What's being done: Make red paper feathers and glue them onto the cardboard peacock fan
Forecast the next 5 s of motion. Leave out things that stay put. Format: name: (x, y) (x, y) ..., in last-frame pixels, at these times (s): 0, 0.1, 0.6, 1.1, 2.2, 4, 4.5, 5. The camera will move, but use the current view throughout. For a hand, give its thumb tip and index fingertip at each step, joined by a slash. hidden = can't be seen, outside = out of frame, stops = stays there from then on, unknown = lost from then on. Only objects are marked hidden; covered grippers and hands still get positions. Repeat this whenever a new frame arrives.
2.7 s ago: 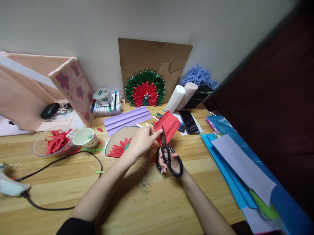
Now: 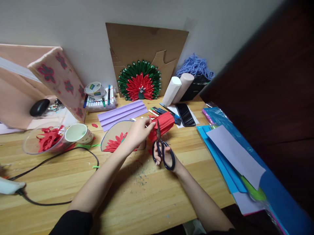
black scissors: (161, 147) (161, 147) (161, 147) (162, 146) (162, 146) (151, 170) stops
pleated red paper sheet: (163, 124) (163, 124) (162, 122) (164, 127) (163, 129) (145, 129) stops
small red paper feather: hidden hidden hidden hidden hidden (94, 122) (51, 134) (55, 127)
left hand: (155, 123)/(150, 130) (155, 123)/(150, 130) (154, 120)/(151, 128) (156, 122)/(152, 129) (156, 122)/(154, 129) (96, 124)/(100, 125) (53, 134)/(64, 133) (56, 129)/(64, 126)
right hand: (167, 147)/(155, 150) (164, 147)/(156, 150) (159, 147)/(157, 149) (162, 147)/(156, 149) (165, 148)/(156, 149) unknown

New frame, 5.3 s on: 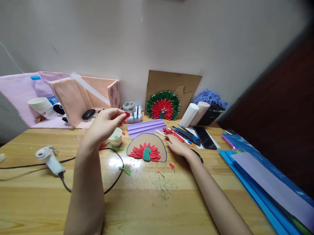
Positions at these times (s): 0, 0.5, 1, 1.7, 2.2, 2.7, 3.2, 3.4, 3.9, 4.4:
pleated red paper sheet: (169, 133) (171, 131) (176, 126) stops
small red paper feather: (127, 116) (157, 136) (165, 137) (171, 131) (171, 130) (170, 130) (168, 131) (168, 132) (170, 133) (169, 136)
left hand: (129, 114)/(129, 119) (160, 138)/(155, 141) (167, 140)/(167, 135) (170, 134)/(172, 132) (170, 131)/(171, 131) (171, 133)/(171, 132) (167, 130)/(167, 132) (167, 130)/(165, 133) (173, 135)/(171, 135) (172, 136)/(170, 139)
right hand: (167, 140)/(164, 140) (161, 134)/(160, 129) (167, 137)/(168, 135) (174, 133)/(172, 131) (173, 132)/(172, 129) (173, 131)/(170, 131) (172, 130)/(170, 132) (171, 132)/(170, 132) (173, 134)/(172, 133) (173, 137)/(169, 136)

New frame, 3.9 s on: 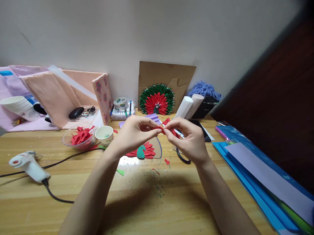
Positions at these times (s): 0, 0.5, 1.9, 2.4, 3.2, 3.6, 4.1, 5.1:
small red paper feather: (162, 130) (161, 133) (161, 133) (164, 133) (167, 129) (169, 129) (167, 126) (164, 125)
left hand: (165, 132)/(164, 132) (163, 133)/(162, 136) (165, 131)/(165, 136) (166, 131)/(165, 137) (167, 130)/(169, 131) (166, 128)/(170, 129) (165, 125)/(168, 129) (164, 124)/(165, 128)
right hand: (165, 131)/(164, 130) (165, 134)/(161, 133) (163, 131)/(161, 131) (166, 133)/(166, 131) (166, 132)/(165, 130) (170, 127)/(166, 127) (169, 127)/(168, 126) (168, 126)/(167, 121)

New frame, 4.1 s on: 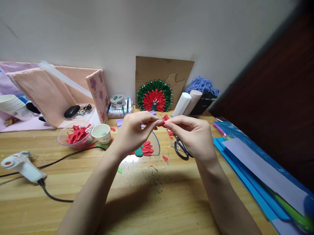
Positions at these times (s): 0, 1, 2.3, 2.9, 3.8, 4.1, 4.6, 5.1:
left hand: (162, 122)/(165, 126) (161, 121)/(162, 125) (167, 123)/(165, 120) (164, 121)/(163, 121) (163, 121)/(162, 122) (161, 122)/(160, 124) (168, 125)/(168, 122) (168, 126)/(166, 125)

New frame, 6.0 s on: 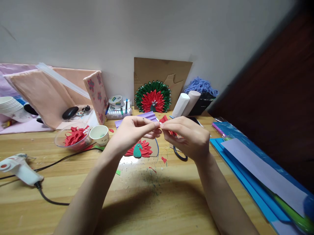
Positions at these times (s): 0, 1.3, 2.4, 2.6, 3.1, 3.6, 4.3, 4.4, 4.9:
small red paper feather: (160, 129) (161, 129) (163, 130) (159, 129) (163, 130) (166, 126) (166, 128) (166, 128) (168, 126)
left hand: (163, 125)/(161, 129) (165, 128)/(162, 131) (165, 131)/(162, 136) (163, 133)/(165, 124) (162, 132)/(167, 129) (159, 128)/(167, 124) (166, 131)/(172, 126) (165, 131)/(173, 127) (165, 130)/(172, 124)
right hand: (165, 130)/(160, 131) (163, 129)/(161, 126) (162, 129)/(165, 133) (163, 128)/(165, 133) (164, 128)/(166, 134) (169, 126)/(171, 132) (167, 127)/(168, 132) (167, 127)/(167, 132) (169, 128)/(169, 125)

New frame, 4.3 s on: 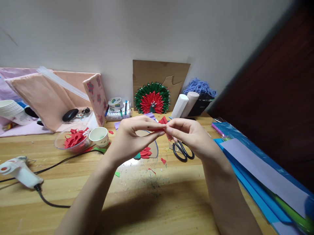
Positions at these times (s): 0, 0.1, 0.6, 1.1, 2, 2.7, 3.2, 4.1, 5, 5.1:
small red paper feather: (163, 129) (163, 129) (166, 128) (164, 127) (163, 127) (162, 132) (162, 132) (155, 134) (162, 132) (165, 131)
left hand: (163, 133)/(169, 127) (163, 133)/(170, 128) (162, 132)/(169, 126) (161, 131)/(167, 126) (160, 130)/(163, 130) (161, 134)/(164, 135) (163, 137)/(164, 135) (167, 134)/(165, 136) (166, 132)/(166, 135) (166, 131)/(166, 133)
right hand: (164, 129)/(165, 134) (164, 129)/(165, 134) (166, 129)/(166, 127) (166, 128)/(166, 124) (165, 131)/(163, 125) (167, 133)/(161, 134) (167, 134)/(163, 132) (165, 130)/(164, 128) (167, 132)/(166, 132) (166, 130)/(165, 131)

